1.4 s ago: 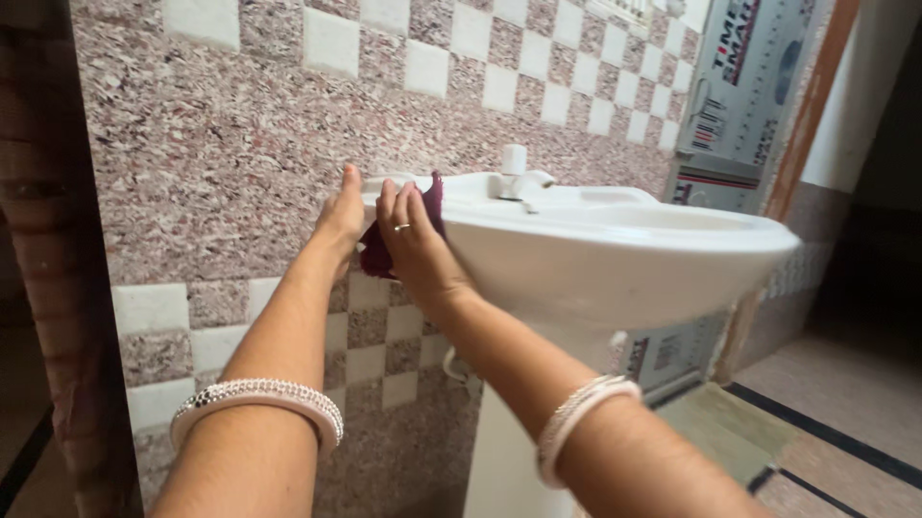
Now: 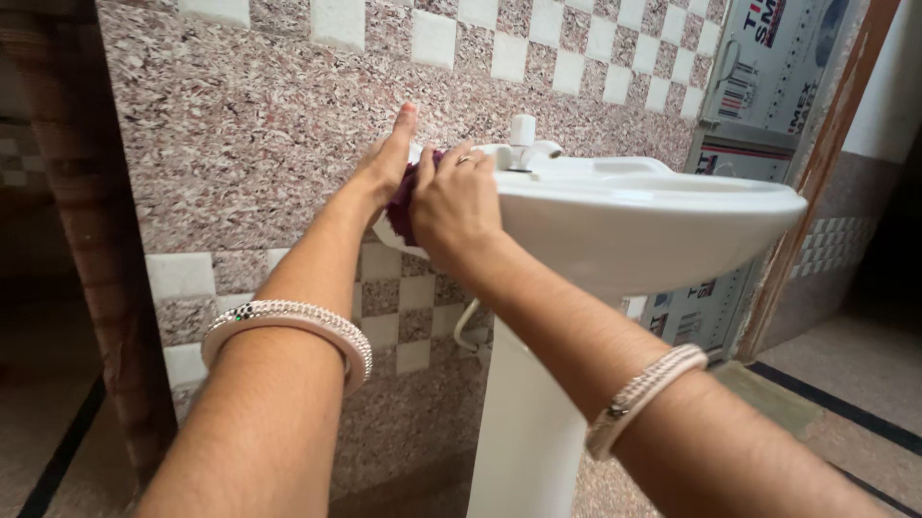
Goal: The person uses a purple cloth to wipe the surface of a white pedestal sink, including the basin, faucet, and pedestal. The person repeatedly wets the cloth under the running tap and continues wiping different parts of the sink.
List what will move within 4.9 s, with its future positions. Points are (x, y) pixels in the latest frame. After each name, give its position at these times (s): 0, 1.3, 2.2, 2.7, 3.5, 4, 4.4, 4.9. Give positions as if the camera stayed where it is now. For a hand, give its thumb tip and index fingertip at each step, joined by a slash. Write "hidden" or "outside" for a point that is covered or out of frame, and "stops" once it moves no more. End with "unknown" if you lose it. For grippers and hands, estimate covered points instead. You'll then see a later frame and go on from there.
purple cloth: (412, 199) (390, 148) (387, 205) (389, 141) (472, 223) (467, 234) (533, 238) (564, 251)
left hand: (406, 105)/(408, 140) (376, 136)/(361, 144) (404, 109)/(415, 141) (375, 124)/(374, 130) (528, 123)/(455, 121) (558, 131)/(471, 118) (566, 147)/(484, 130) (628, 147)/(547, 140)
right hand: (414, 201)/(433, 143) (379, 215)/(358, 173) (396, 226)/(400, 155) (382, 223)/(358, 182) (478, 253)/(483, 155) (456, 236)/(463, 198) (524, 267)/(540, 175) (501, 276)/(549, 194)

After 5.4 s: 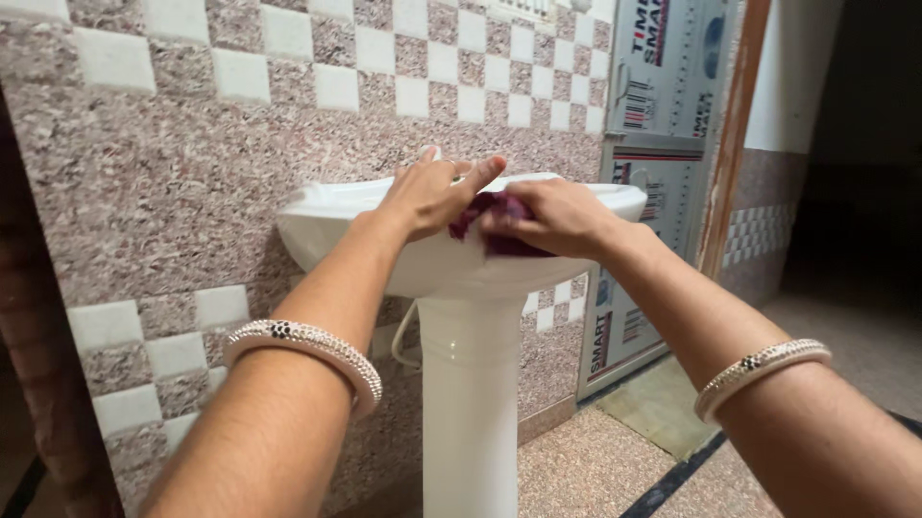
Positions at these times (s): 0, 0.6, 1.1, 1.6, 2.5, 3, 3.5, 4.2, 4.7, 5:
purple cloth: (504, 226) (521, 227) (585, 208) (606, 179) (647, 204) (661, 203) (642, 208) (622, 240) (591, 218) (583, 176)
left hand: (500, 167)/(469, 167) (619, 126)/(584, 153) (656, 139)/(604, 196) (649, 190)/(617, 151) (699, 185)/(666, 174) (649, 178)/(613, 188) (680, 179)/(644, 181) (656, 228)/(655, 210) (628, 165)/(604, 162) (539, 172)/(535, 138)
right hand: (488, 223)/(498, 211) (529, 192)/(527, 217) (604, 173)/(595, 185) (566, 165)/(642, 169) (678, 169)/(646, 164) (654, 191)/(674, 221) (654, 158)/(639, 167) (607, 192)/(581, 207) (596, 146)/(551, 164) (548, 159)/(564, 171)

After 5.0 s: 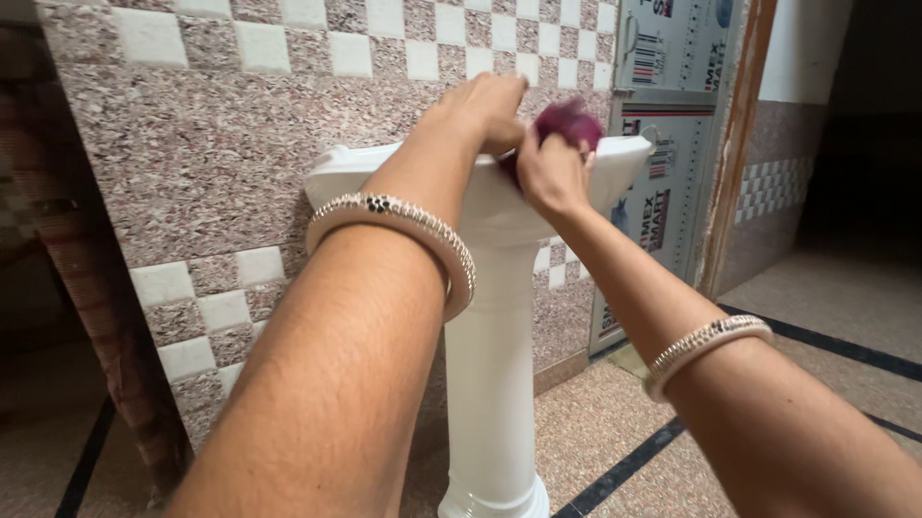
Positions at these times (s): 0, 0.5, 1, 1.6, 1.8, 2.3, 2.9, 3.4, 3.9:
purple cloth: (562, 135) (535, 173) (528, 170) (507, 173) (462, 171) (461, 166) (454, 182) (416, 187) (463, 168)
left hand: (516, 131)/(513, 99) (523, 155)/(511, 155) (506, 144)/(512, 128) (475, 100)/(474, 113) (453, 77)/(443, 117) (461, 104)/(442, 130) (472, 99)/(460, 129) (426, 65)/(433, 134) (450, 88)/(435, 113)
right hand: (527, 120)/(545, 132) (542, 163)/(547, 166) (565, 87)/(558, 64) (490, 169)/(483, 108) (429, 142)/(442, 120) (473, 183)/(454, 130) (434, 179)/(453, 157) (381, 180)/(402, 162) (451, 159)/(472, 148)

